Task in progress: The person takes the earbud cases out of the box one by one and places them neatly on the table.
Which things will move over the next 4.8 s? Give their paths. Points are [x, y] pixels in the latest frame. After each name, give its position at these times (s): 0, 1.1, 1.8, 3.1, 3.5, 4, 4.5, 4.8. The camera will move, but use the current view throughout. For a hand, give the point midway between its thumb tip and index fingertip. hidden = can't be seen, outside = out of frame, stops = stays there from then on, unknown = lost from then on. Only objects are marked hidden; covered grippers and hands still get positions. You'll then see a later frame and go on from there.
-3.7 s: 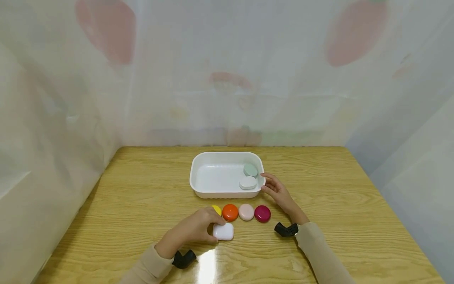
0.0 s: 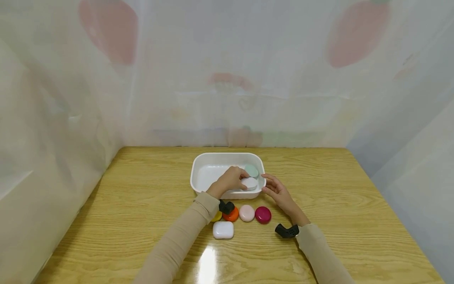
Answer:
white oval earbud case: [249, 184] [248, 183] [248, 208] [245, 228] stops
left hand: [248, 184] [247, 184] [246, 211] [244, 232] [243, 233] [243, 231] [240, 216] [240, 202]

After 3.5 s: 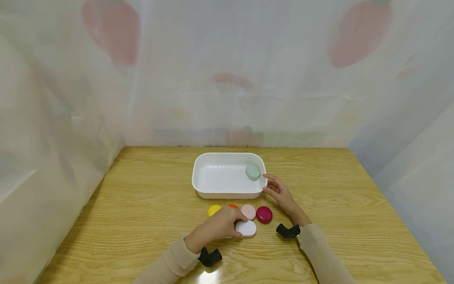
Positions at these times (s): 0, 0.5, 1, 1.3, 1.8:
left hand: [244, 232] [243, 231] [240, 216] [241, 202] [247, 179]

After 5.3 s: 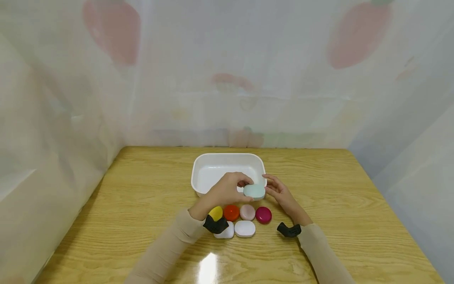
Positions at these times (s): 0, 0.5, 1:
mint green oval earbud case: [255, 192] [259, 216] [265, 227]
left hand: [253, 195] [258, 220] [264, 231]

